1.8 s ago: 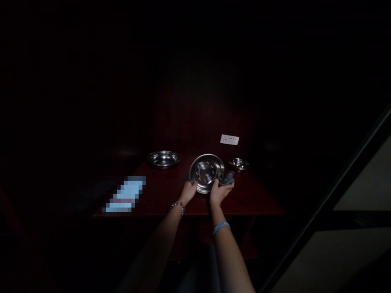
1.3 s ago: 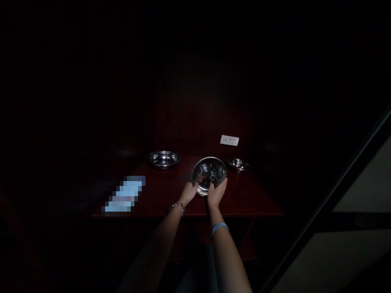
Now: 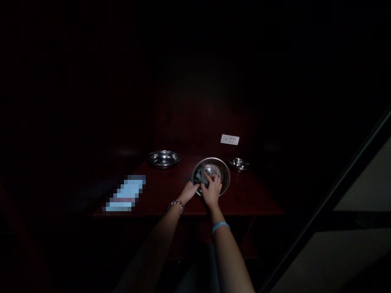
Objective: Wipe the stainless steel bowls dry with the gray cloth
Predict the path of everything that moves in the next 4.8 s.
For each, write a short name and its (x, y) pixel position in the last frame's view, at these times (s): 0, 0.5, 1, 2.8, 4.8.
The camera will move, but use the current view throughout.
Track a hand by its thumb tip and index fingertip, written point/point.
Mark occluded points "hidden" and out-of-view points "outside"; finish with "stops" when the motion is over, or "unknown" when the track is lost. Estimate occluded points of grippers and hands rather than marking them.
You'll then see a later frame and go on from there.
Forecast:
large stainless steel bowl: (211, 177) (212, 178) (211, 177) hidden (198, 165)
gray cloth: (202, 177) (202, 181) (203, 182) (204, 182) (211, 176)
right hand: (204, 184)/(204, 173) (204, 184)/(203, 180) (206, 183)/(204, 183) (206, 183)/(204, 181) (214, 177)/(212, 176)

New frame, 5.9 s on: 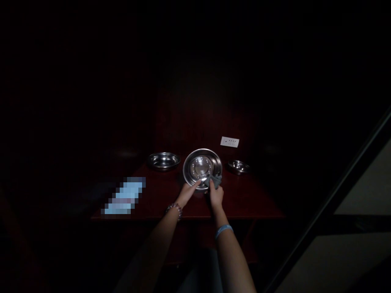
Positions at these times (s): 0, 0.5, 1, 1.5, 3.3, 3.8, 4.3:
left hand: (201, 180)/(201, 176) (207, 185)/(206, 190) stops

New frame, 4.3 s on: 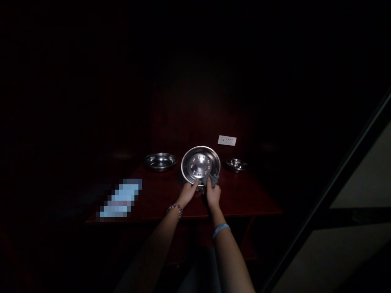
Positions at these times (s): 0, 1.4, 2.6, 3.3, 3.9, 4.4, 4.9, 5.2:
right hand: (209, 179)/(204, 185) (212, 178)/(210, 178) stops

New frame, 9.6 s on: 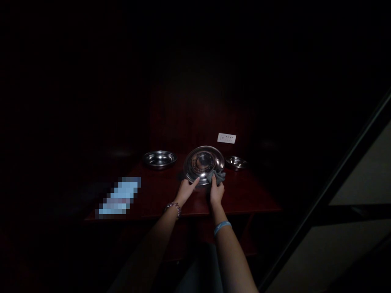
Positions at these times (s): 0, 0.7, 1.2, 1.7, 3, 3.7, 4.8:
large stainless steel bowl: (204, 165) (204, 165) (201, 165) (212, 163) (204, 166) (200, 166) (208, 170)
gray cloth: (217, 177) (216, 176) (214, 177) (220, 179) (222, 178) (201, 168) hidden
right hand: (214, 176)/(213, 176) (213, 176)/(212, 178) (212, 177)/(209, 177) (217, 178)/(213, 180) (220, 177)/(217, 176) (203, 184)/(200, 172) unknown

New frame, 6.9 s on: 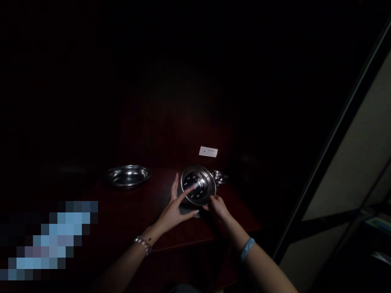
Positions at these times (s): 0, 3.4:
small stainless steel bowl: (220, 177) (202, 186)
left hand: (195, 208)/(191, 187) (186, 185)/(196, 187)

